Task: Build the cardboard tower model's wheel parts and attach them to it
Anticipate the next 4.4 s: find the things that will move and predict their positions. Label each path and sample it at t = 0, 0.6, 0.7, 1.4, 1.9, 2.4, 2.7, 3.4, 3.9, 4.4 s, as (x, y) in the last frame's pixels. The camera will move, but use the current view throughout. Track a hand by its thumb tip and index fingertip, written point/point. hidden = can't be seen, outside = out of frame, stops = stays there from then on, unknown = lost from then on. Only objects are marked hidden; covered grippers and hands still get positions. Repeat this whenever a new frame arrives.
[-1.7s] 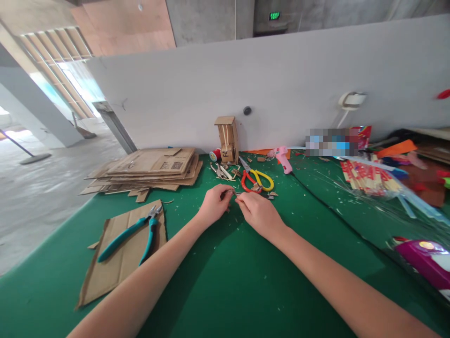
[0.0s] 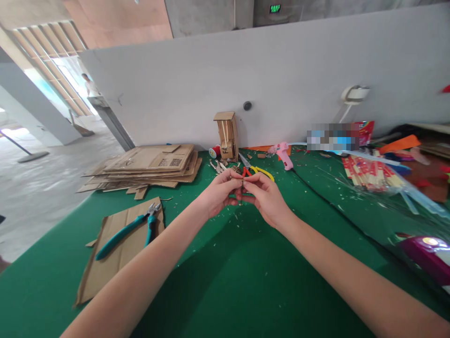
small cardboard wheel piece with a hole: (240, 188) (243, 188) (244, 187) (245, 188) (246, 189) (246, 188) (245, 189) (241, 191) (237, 193) (232, 194)
right hand: (244, 182)/(247, 183) (248, 181)/(252, 182) (248, 181)/(253, 182) (249, 183)/(254, 184) (248, 182)/(253, 184) (247, 184)/(252, 186) (246, 184)/(251, 186) (243, 188)/(244, 187) (234, 195)/(234, 194) (231, 192)/(232, 201)

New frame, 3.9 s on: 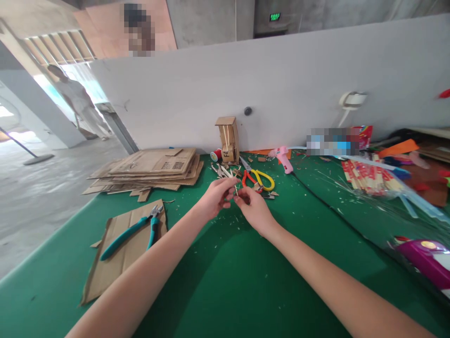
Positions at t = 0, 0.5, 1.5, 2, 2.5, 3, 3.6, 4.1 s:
thin wooden stick: (236, 189) (234, 192) hidden hidden hidden (221, 189) (224, 186) (230, 190)
left hand: (239, 180)/(239, 183) (239, 181)/(235, 188) (238, 189)/(239, 190) (234, 198)/(233, 198) (240, 189)/(242, 189) (245, 197)/(235, 199) (243, 193)/(232, 188) (240, 195)/(240, 193)
right hand: (234, 198)/(234, 197) (231, 195)/(233, 204) (240, 197)/(236, 191) (238, 206)/(233, 201) (235, 196)/(236, 200) (234, 203)/(235, 205) (238, 200)/(236, 207) (242, 198)/(240, 206)

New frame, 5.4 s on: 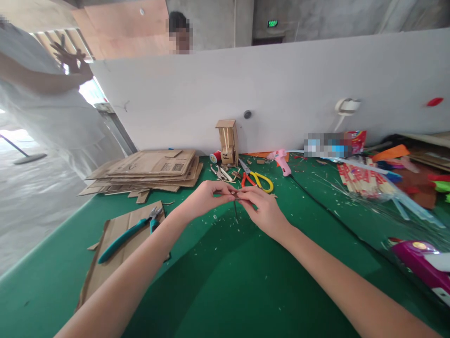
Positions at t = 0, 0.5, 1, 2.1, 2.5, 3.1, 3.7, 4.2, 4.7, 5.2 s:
thin wooden stick: (236, 208) (237, 208) (232, 200) (228, 201) (199, 188) hidden hidden hidden hidden hidden
small cardboard wheel piece with a hole: (236, 195) (238, 197) (234, 210) (230, 214) (210, 241) (234, 197) (226, 208) (212, 217) (228, 208) (217, 218)
left hand: (235, 198)/(232, 203) (239, 204)/(235, 208) (235, 214)/(232, 218) (237, 184)/(234, 193) (207, 166)/(208, 172) (206, 167)/(236, 172) (183, 151)/(223, 150) (209, 167)/(238, 171) (203, 161)/(237, 168) (203, 163)/(236, 165)
right hand: (242, 201)/(235, 199) (251, 206)/(239, 203) (248, 216)/(240, 217) (239, 216)/(234, 220) (223, 241)/(216, 242) (237, 202)/(235, 202) (232, 214)/(225, 210) (224, 220)/(211, 220) (233, 215)/(229, 211) (225, 223)/(215, 224)

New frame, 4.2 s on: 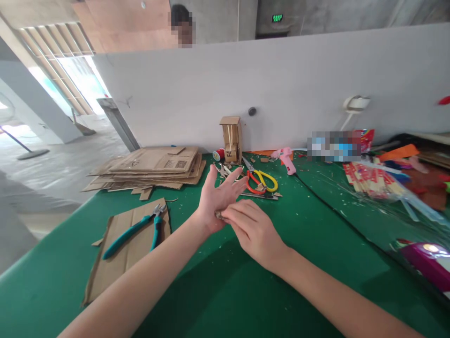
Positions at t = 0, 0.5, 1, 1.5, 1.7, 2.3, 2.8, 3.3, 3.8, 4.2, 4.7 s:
small cardboard wheel piece with a hole: (219, 215) (235, 206) (223, 216) (246, 194) (246, 192) (256, 199) (256, 210) (271, 224) (272, 222) (274, 234) (231, 206)
left hand: (216, 164)/(245, 168) (210, 158)/(244, 165) (210, 160)/(243, 162) (248, 199)/(246, 196) (246, 196)/(246, 190) (258, 206)/(260, 199) (256, 214)/(263, 215) (271, 230)/(279, 231) (270, 222)/(275, 221) (271, 236)/(278, 239) (229, 189)/(226, 179)
right hand: (232, 219)/(219, 218) (240, 214)/(236, 209) (232, 221)/(222, 223) (248, 196)/(247, 195) (271, 183)/(256, 182) (287, 181)/(257, 178) (272, 187)/(253, 180) (282, 181)/(259, 172) (282, 179)/(258, 173) (287, 175)/(263, 169) (272, 185)/(262, 172)

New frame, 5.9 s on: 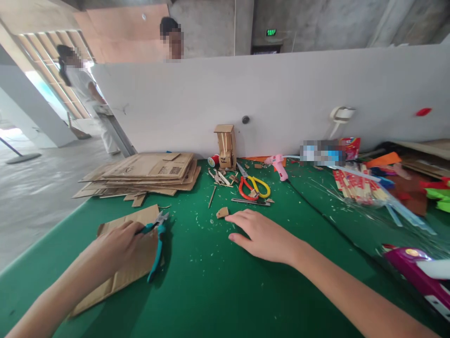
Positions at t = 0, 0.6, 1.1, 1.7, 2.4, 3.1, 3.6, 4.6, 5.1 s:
teal-handled cutting pliers: (153, 232) (261, 212) (269, 208) (262, 219) (259, 223) (260, 221) (261, 223) (255, 221) (217, 205)
short cardboard strip: (139, 200) (135, 189) (133, 181) (237, 194) (240, 199) (240, 199) (243, 201) (230, 190) (216, 177)
left hand: (149, 230)/(149, 233) (153, 195)/(145, 206) (139, 184)/(135, 187) (238, 197)/(233, 208) (241, 204)/(237, 209) (239, 203)/(236, 213) (243, 207)/(239, 215) (230, 194)/(226, 203) (215, 182)/(212, 188)
right hand: (231, 239)/(222, 223) (257, 219)/(249, 207) (260, 217)/(255, 209) (253, 233)/(249, 220) (251, 236)/(242, 218) (250, 235)/(243, 219) (250, 229)/(250, 231) (246, 228)/(244, 226) (211, 214)/(217, 203)

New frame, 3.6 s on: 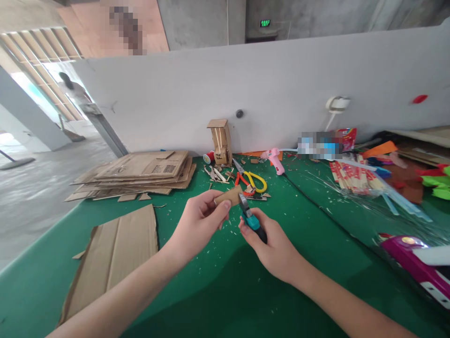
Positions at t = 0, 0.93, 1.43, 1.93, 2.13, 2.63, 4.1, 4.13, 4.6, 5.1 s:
teal-handled cutting pliers: (250, 218) (244, 217) (207, 202) (179, 196) (168, 193) stops
red and yellow scissors: (246, 177) (246, 177) (246, 177) (246, 177) (243, 177) (245, 178) (251, 185) (251, 185) (253, 171) (249, 193)
short cardboard strip: (229, 196) (216, 185) (201, 172) (202, 174) (208, 189) (193, 193) (217, 198) (217, 198) (211, 187) (203, 176)
left hand: (233, 202)/(229, 211) (220, 189)/(215, 199) (202, 178)/(199, 184) (204, 178)/(203, 184) (209, 191)/(204, 195) (196, 196)/(191, 197) (220, 200)/(219, 203) (220, 199)/(219, 202) (215, 191)/(210, 195) (208, 182)/(202, 185)
right hand: (241, 225)/(242, 227) (238, 224)/(236, 222) (203, 212)/(209, 200) unknown

